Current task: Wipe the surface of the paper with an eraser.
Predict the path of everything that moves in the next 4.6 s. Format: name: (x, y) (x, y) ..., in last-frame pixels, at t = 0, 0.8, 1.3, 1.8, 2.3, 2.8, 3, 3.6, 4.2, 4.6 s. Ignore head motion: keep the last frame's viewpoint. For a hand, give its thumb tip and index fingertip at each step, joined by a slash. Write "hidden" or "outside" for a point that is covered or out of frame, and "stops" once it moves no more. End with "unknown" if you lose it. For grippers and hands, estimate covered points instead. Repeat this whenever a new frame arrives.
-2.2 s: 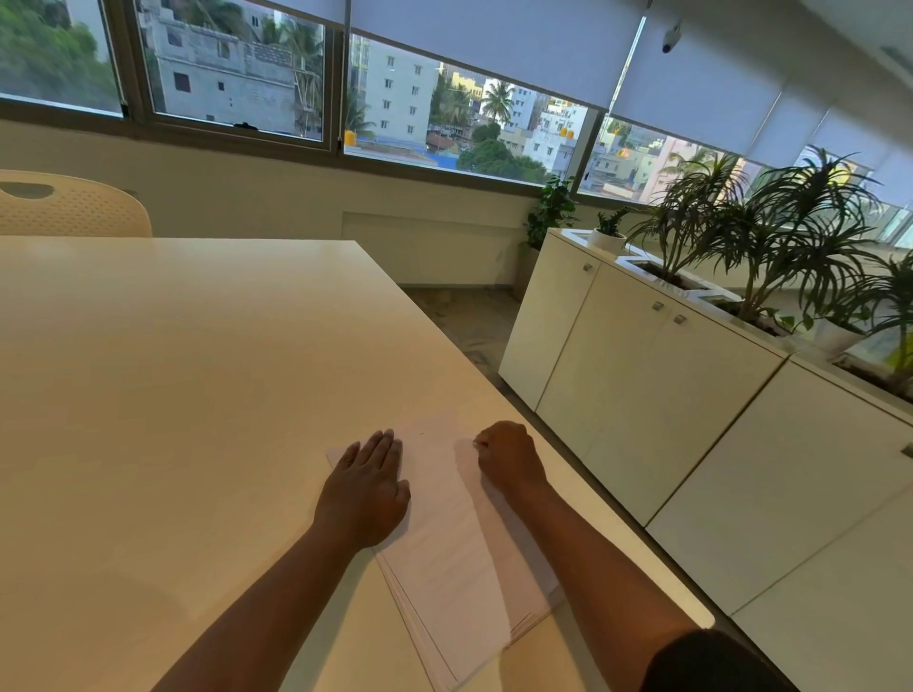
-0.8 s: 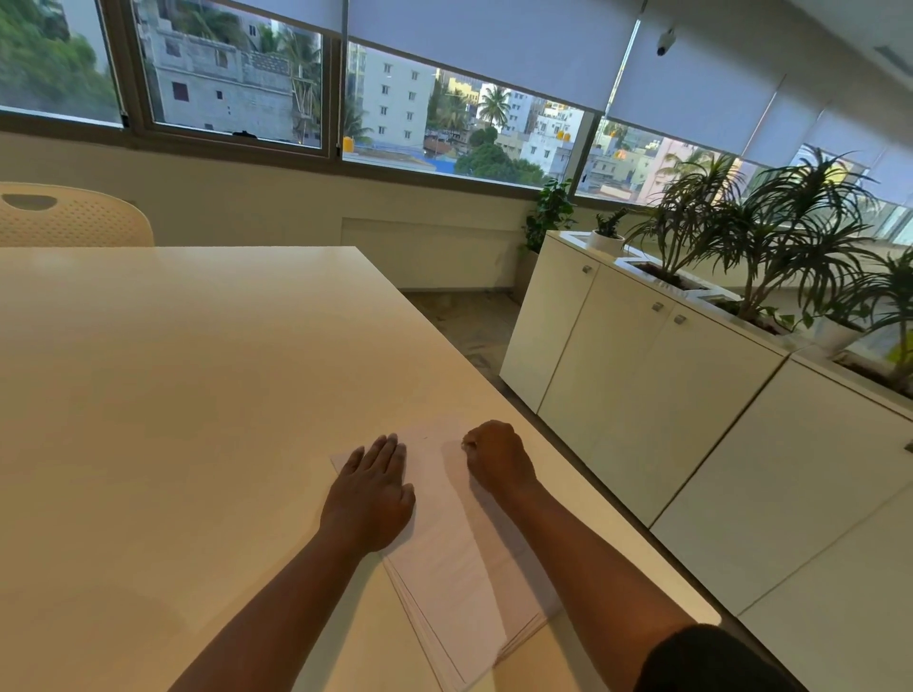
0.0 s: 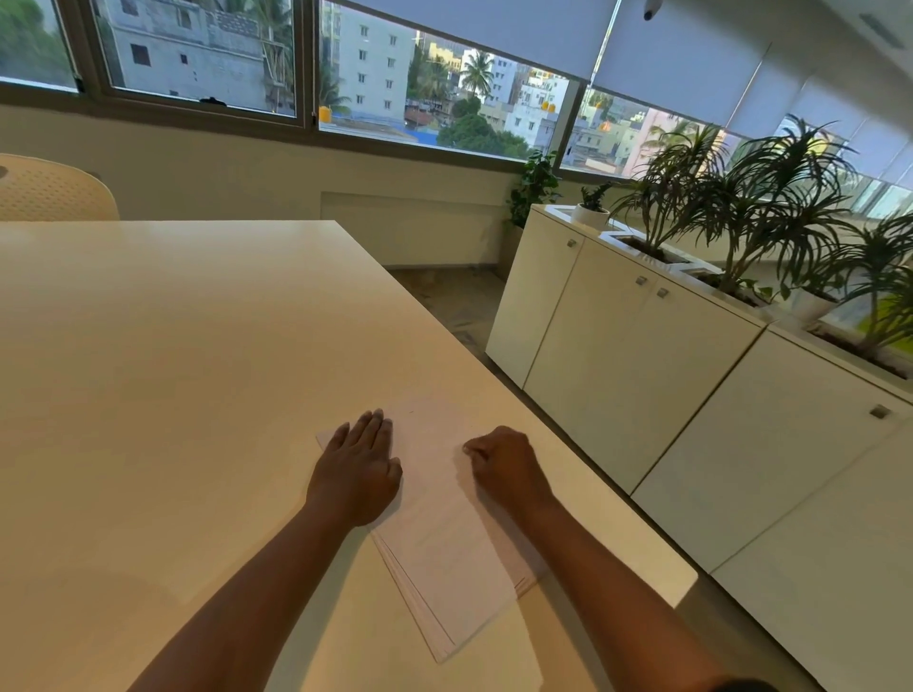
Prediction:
small white eraser: (466, 449) (441, 474) (440, 472) (450, 464) (472, 460) (474, 458) (438, 478) (419, 496) (423, 495) (412, 495)
right hand: (479, 449)/(468, 442) (445, 471)/(439, 471) (444, 468)/(437, 468) (457, 461)/(448, 457) (482, 459)/(471, 454) (484, 455)/(474, 451) (444, 472)/(436, 476) (424, 494)/(415, 485) (423, 494)/(416, 489) (414, 493)/(408, 496)

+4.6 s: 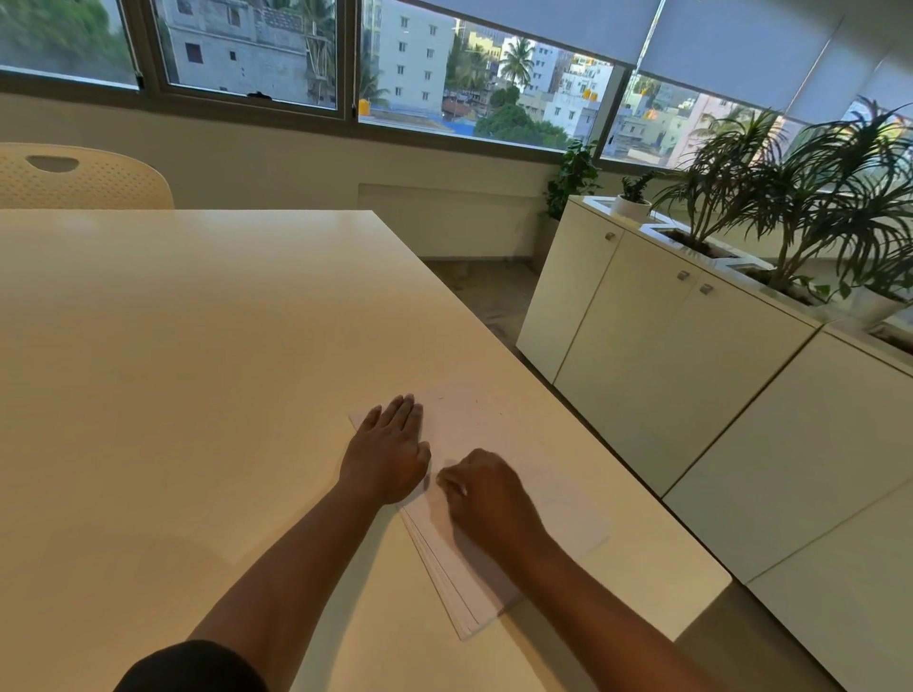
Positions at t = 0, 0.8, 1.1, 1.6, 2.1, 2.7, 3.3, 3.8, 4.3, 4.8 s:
small white eraser: (441, 478) (462, 478) (465, 485) (462, 483) (439, 494) (445, 509) (473, 486) (504, 457) (477, 465) (464, 475)
right hand: (442, 476)/(437, 479) (460, 476)/(456, 481) (469, 480)/(467, 488) (461, 479)/(462, 491) (442, 494)/(435, 491) (445, 513)/(437, 501) (477, 486)/(466, 476) (512, 457)/(506, 463) (485, 463)/(478, 460) (471, 474)/(465, 466)

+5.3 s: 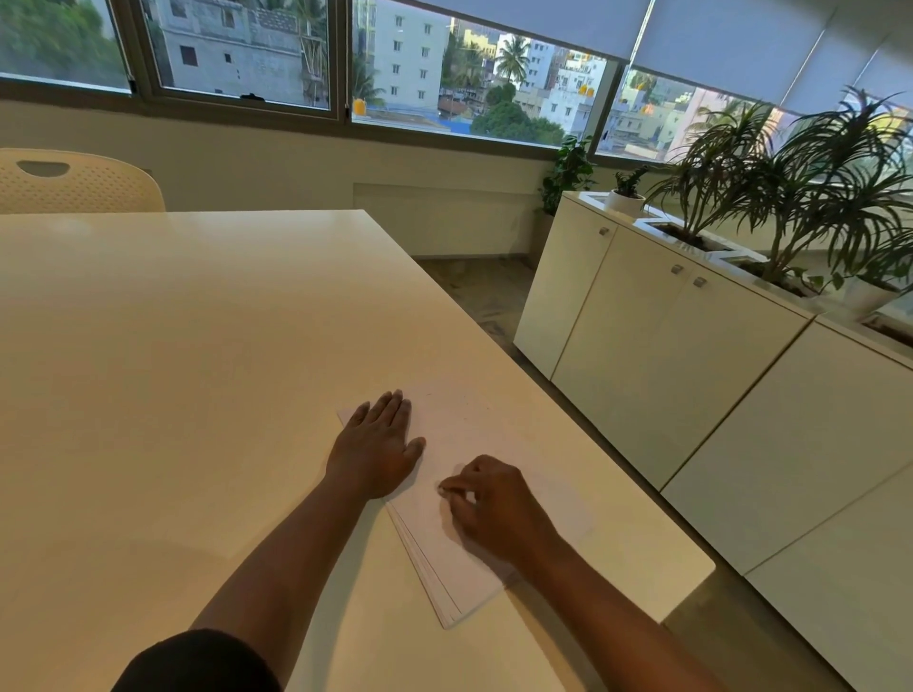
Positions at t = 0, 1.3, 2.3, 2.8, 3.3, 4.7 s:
small white eraser: (442, 489) (482, 475) (429, 523) (450, 519) (470, 534) (457, 551)
left hand: (420, 433)/(405, 392) (417, 425)/(405, 384) (423, 470)/(414, 426) stops
right hand: (449, 491)/(438, 481) (491, 479)/(483, 468) (435, 524)/(427, 517) (455, 519)/(444, 506) (473, 537)/(461, 520) (465, 561)/(448, 539)

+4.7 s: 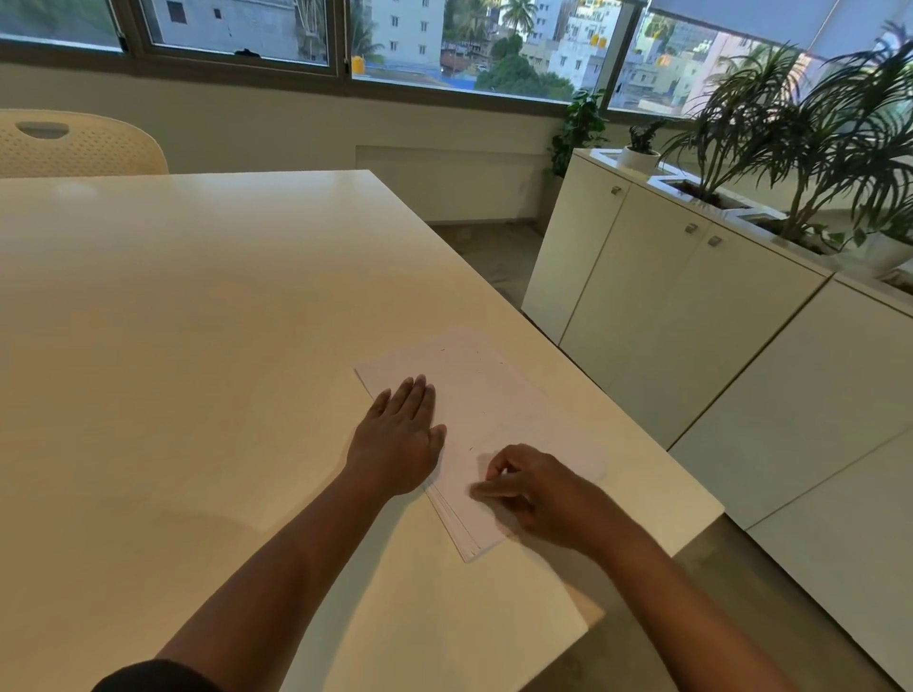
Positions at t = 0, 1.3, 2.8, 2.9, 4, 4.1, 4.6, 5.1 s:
small white eraser: (475, 494) (470, 484) (493, 434) (493, 429) (470, 451) (482, 443) (515, 411) (511, 418)
left hand: (440, 421)/(428, 380) (457, 419)/(449, 382) (454, 422)/(448, 383) (454, 421)/(444, 381) (454, 422)/(443, 381) (454, 422)/(445, 382) (453, 421)/(444, 381) (472, 412)/(461, 374)
right hand: (484, 503)/(467, 483) (475, 487)/(466, 478) (498, 430)/(493, 435) (495, 426)/(490, 434) (475, 449)/(472, 460) (486, 440)/(480, 445) (523, 407)/(518, 416) (513, 416)/(506, 414)

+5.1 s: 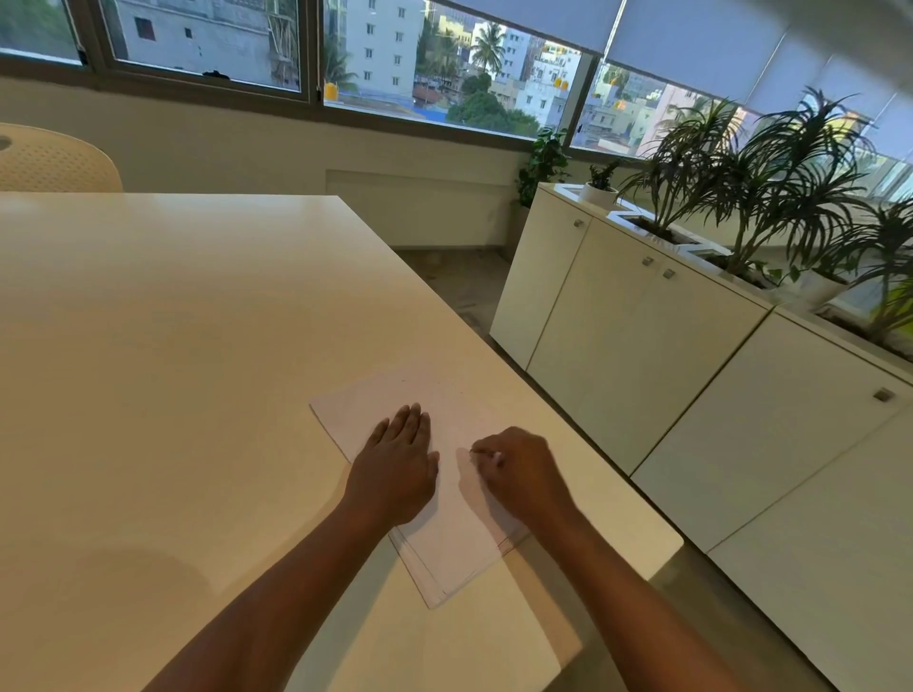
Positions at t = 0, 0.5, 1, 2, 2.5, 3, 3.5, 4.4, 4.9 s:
small white eraser: (475, 452) (456, 445) (478, 448) (495, 436) (477, 448) (459, 474) (463, 477) (484, 463) (432, 515)
right hand: (477, 451)/(470, 448) (460, 442)/(455, 448) (485, 450)/(477, 453) (502, 438)/(496, 454) (482, 451)/(474, 453) (465, 473)/(458, 470) (465, 481)/(460, 484) (487, 461)/(482, 470) (436, 519)/(428, 512)

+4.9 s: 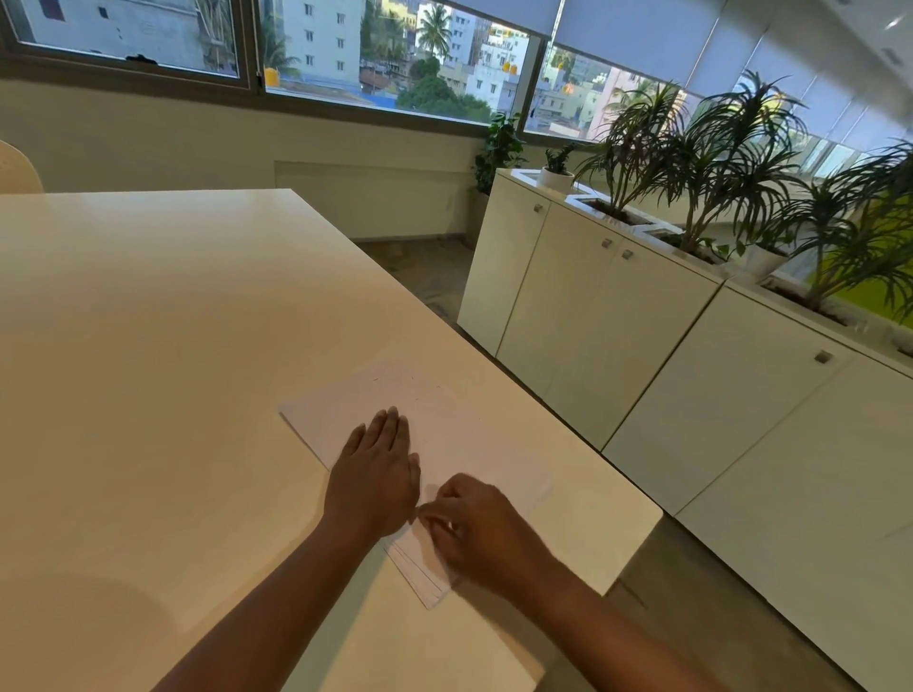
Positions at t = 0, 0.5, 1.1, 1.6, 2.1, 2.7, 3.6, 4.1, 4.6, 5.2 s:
small white eraser: (421, 515) (450, 499) (450, 504) (437, 522) (464, 478) (502, 452) (498, 434) (455, 462) (475, 440) (442, 489)
right hand: (426, 519)/(417, 512) (453, 501)/(444, 501) (450, 506)/(447, 510) (438, 528)/(431, 524) (471, 484)/(464, 487) (509, 456)/(507, 472) (501, 435)/(494, 435) (461, 461)/(456, 463) (481, 441)/(476, 447) (445, 489)/(436, 486)

